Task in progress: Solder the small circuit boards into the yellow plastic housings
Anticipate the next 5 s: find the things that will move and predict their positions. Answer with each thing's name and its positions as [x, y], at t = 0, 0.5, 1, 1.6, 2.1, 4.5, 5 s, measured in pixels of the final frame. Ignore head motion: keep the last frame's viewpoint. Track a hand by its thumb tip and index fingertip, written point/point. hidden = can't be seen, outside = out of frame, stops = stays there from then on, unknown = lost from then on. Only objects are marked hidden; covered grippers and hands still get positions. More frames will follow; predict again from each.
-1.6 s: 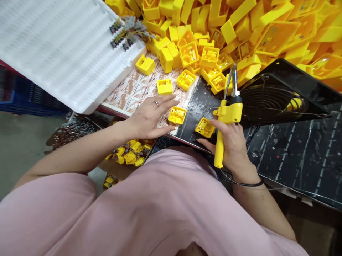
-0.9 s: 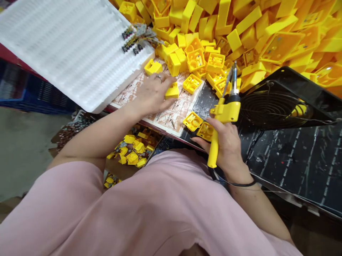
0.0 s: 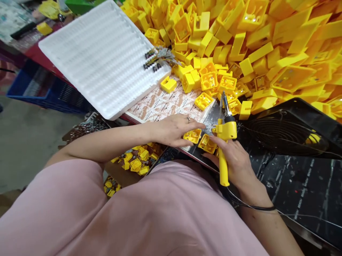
yellow soldering gun: [226, 131] [238, 131] [236, 131] [239, 136] [275, 167] [250, 141] [208, 126]
yellow plastic housing: [216, 149] [221, 147] [216, 149] [220, 153] [226, 155] stops
small circuit board with wired buzzer: hidden [164, 9] [168, 72] [172, 125] [177, 129] stops
left hand: [192, 141]/[202, 127] outside/[168, 17] [182, 91]/[185, 81] [179, 125]/[174, 117] [183, 130]/[182, 132] [179, 135]/[176, 130] [177, 130]/[183, 124]
right hand: [206, 150]/[208, 135] [207, 149]/[219, 133] [213, 148]/[208, 139] [207, 148]/[210, 145] outside/[301, 164] [222, 161]/[238, 142] [190, 145]/[190, 136]

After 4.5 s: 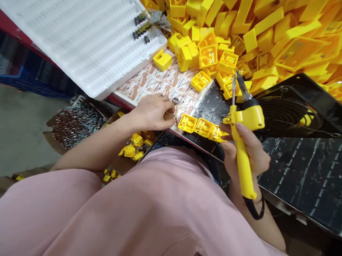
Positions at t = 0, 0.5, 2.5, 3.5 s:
yellow soldering gun: [246, 119] [203, 107] hidden [228, 148]
small circuit board with wired buzzer: [171, 112] [169, 110] [174, 119] [177, 119]
left hand: [173, 118]/[170, 114] [171, 112]/[177, 106] [177, 121]/[175, 124] [178, 123]/[175, 123]
right hand: [215, 141]/[234, 121] [184, 128]/[184, 118] unknown

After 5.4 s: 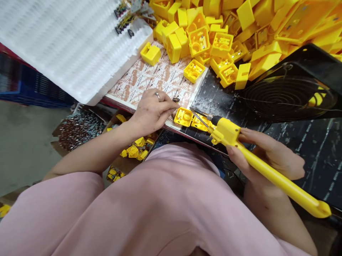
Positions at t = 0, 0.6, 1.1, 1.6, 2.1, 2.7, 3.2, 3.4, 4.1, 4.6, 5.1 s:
yellow soldering gun: [227, 133] [218, 136] [210, 135] [244, 131] [253, 117] [230, 108] [232, 106] [229, 107] [236, 108] [240, 105] [239, 103]
yellow plastic housing: [220, 124] [220, 124] [220, 124] [220, 124] [220, 126] [214, 126] [217, 127] [215, 127] [219, 127] [220, 122] [219, 121]
yellow plastic housing: [151, 53] [151, 53] [151, 53] [151, 53] [151, 53] [158, 65] [173, 101] [175, 102] [188, 114] stops
left hand: [173, 109]/[177, 109] [175, 111]/[174, 112] [178, 110]/[176, 111] [177, 111]/[175, 112] [180, 126]/[192, 115] [166, 69]/[171, 61] [170, 114]/[176, 85] [180, 113]/[182, 94] [182, 82]/[190, 71] outside outside
right hand: [224, 143]/[240, 131] [213, 151]/[224, 148] [210, 149]/[217, 152] [234, 158]/[268, 129] [227, 133]/[230, 121] [203, 131]/[210, 113] [202, 129]/[213, 110] [204, 128]/[210, 111] [208, 125]/[217, 110] [213, 122]/[222, 105] [213, 121]/[219, 107]

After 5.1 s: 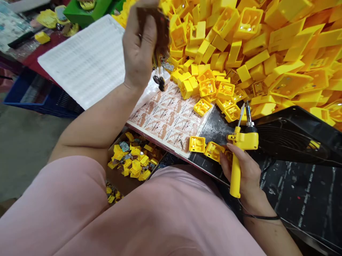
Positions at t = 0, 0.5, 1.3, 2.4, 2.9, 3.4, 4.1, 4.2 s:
yellow soldering gun: [244, 141] [252, 144] [216, 137] [225, 141] [231, 155] [238, 172] [221, 174] [230, 177]
yellow plastic housing: [227, 154] [230, 161] hidden hidden [232, 163] stops
yellow plastic housing: [197, 144] [197, 144] [195, 153] [194, 150] stops
small circuit board with wired buzzer: [158, 39] [180, 110] [166, 130] [160, 122] [174, 143] [182, 139] stops
small blue-green circuit board: hidden [211, 103] [206, 108] stops
small brown circuit board with buzzer: [155, 25] [196, 96] [191, 108] stops
left hand: [152, 22]/[173, 16] [188, 114]/[191, 110] [170, 132]/[169, 132] [166, 122]/[168, 121] [182, 143]/[184, 144] [186, 140]/[186, 139] stops
right hand: [220, 152]/[226, 143] [226, 158]/[235, 147] [193, 162]/[196, 148] [200, 162]/[204, 155] unknown

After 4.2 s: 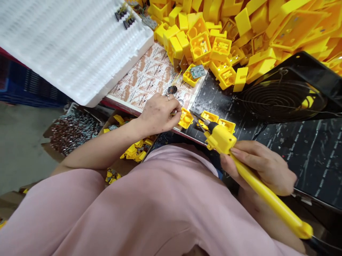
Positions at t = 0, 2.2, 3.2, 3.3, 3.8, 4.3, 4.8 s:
yellow soldering gun: [222, 140] [250, 127] [230, 105] [238, 108] [253, 127] [250, 136] [246, 146]
yellow plastic housing: [227, 127] [227, 127] [211, 128] [214, 128] [216, 129] stops
small blue-green circuit board: [198, 72] [198, 72] [179, 114] [178, 113] hidden hidden hidden
left hand: [178, 111]/[177, 112] [175, 109]/[174, 110] [168, 115]/[177, 115] [169, 115]/[178, 111] [190, 115]/[188, 118] [190, 116]/[186, 121] [189, 117]/[185, 121]
right hand: [218, 149]/[222, 154] [238, 157]/[248, 129] [195, 133]/[206, 117] [198, 135]/[212, 117] [223, 140]/[229, 139] unknown

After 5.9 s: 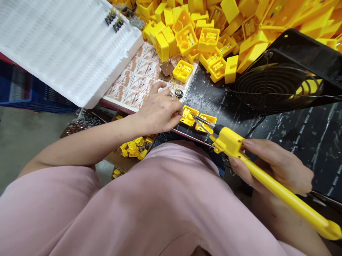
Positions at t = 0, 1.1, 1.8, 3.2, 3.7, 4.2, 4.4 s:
yellow soldering gun: [229, 142] [227, 140] [232, 136] [234, 120] [224, 88] [217, 65] [210, 69]
yellow plastic housing: [183, 70] [183, 70] [183, 70] [183, 70] [201, 95] [198, 92] [192, 95]
small brown circuit board with buzzer: [167, 68] [167, 68] [167, 68] [167, 68] [167, 68] [166, 74] [166, 77]
left hand: [179, 113]/[177, 117] [180, 113]/[177, 115] [180, 108]/[179, 111] [184, 99]/[182, 100] [211, 75]/[199, 83] [168, 74]/[173, 79] [163, 82]/[163, 83]
right hand: [225, 153]/[238, 142] [230, 155]/[232, 153] [229, 147]/[251, 131] [227, 142]/[250, 114] unknown

